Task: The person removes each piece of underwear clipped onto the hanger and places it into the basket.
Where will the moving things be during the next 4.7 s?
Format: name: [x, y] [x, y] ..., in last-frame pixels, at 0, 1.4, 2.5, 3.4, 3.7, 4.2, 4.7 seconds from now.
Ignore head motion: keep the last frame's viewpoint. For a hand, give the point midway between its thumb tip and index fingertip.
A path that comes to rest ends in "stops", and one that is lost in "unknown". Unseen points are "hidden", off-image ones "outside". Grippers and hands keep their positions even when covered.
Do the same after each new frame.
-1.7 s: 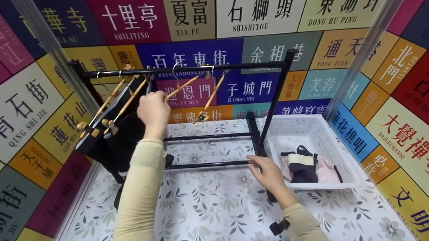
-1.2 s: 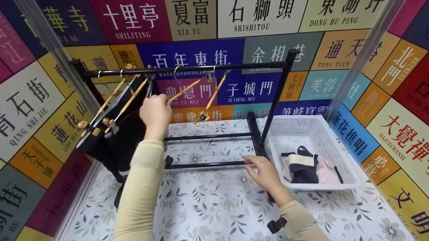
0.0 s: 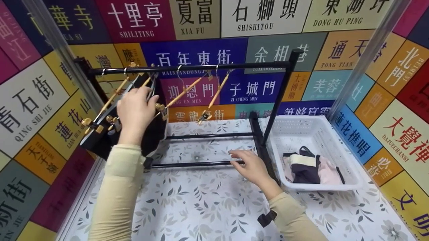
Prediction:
wooden clip hanger: [141, 88] [137, 96] [138, 97] [143, 94] [143, 97] [154, 116] [178, 136]
black underwear with white trim and lettered waistband: [149, 133] [147, 126] [147, 128] [154, 126] [155, 129] [161, 144] [179, 155]
left hand: [158, 90] [132, 110] [126, 109] [128, 108] [130, 112] [140, 128] [163, 143]
right hand: [234, 153] [229, 166] [226, 161] [231, 145] [232, 143] [233, 143] [236, 141]

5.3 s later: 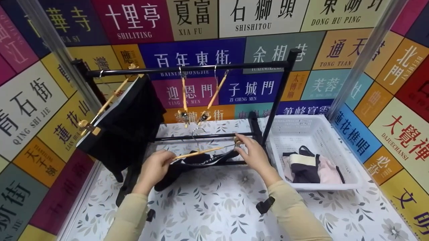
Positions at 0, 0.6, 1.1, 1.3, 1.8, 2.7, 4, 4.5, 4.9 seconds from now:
wooden clip hanger: [198, 153] [208, 154] [213, 151] [216, 149] [220, 150] [223, 160] stops
black underwear with white trim and lettered waistband: [194, 163] [204, 164] [209, 163] [212, 162] [217, 162] [221, 168] [222, 171] [222, 172] [227, 177]
left hand: [179, 156] [188, 154] [190, 151] [192, 149] [196, 149] [201, 157] [199, 161] stops
right hand: [240, 138] [250, 141] [257, 140] [261, 139] [266, 140] [266, 150] [262, 152] stops

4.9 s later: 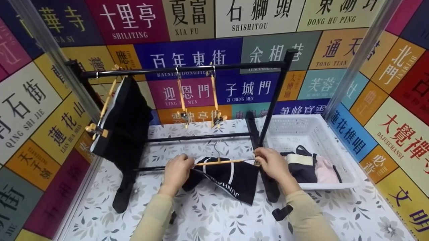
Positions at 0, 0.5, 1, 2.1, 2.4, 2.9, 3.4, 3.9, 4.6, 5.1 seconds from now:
right hand: [259, 151] [259, 151] [258, 148] [244, 156] [245, 157] [245, 156] stops

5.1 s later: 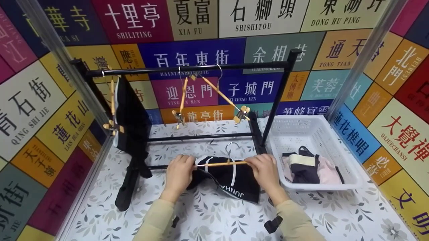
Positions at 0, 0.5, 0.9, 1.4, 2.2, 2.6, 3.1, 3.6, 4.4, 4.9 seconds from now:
wooden clip hanger: [228, 163] [228, 160] [228, 162] [229, 163] [228, 166] [226, 166] [225, 167] [225, 169] [221, 170] [212, 166]
left hand: [199, 160] [199, 155] [199, 156] [201, 157] [209, 160] [212, 160] [210, 164] [208, 167] [208, 166] [200, 164]
right hand: [250, 158] [250, 155] [251, 157] [252, 158] [250, 160] [249, 161] [248, 161] [247, 162] [244, 164] [241, 164]

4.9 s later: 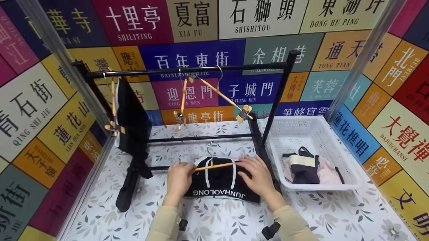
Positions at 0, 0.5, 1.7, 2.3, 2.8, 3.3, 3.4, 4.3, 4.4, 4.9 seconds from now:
wooden clip hanger: [212, 167] [201, 162] [195, 166] stops
left hand: [200, 165] [189, 163] [184, 170] [184, 171] stops
right hand: [241, 165] [237, 168] [227, 173] [224, 178] [225, 181] [227, 184] [227, 185] [228, 186] [229, 185] [234, 175]

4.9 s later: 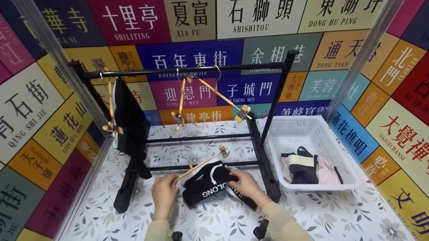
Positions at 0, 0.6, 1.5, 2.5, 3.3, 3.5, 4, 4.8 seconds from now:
wooden clip hanger: [192, 169] [191, 169] [179, 165] [173, 159] [174, 154] [176, 152] [177, 146] [165, 137]
black underwear with white trim and lettered waistband: [214, 184] [230, 177] [279, 147] [314, 148] [304, 161] [303, 162] [301, 164] [300, 165]
left hand: [182, 175] [179, 174] [167, 171] [160, 166] [162, 163] [163, 161] [166, 154] [156, 143]
right hand: [233, 175] [249, 155] [299, 129] [336, 127] [318, 145] [315, 148] [310, 152] unknown

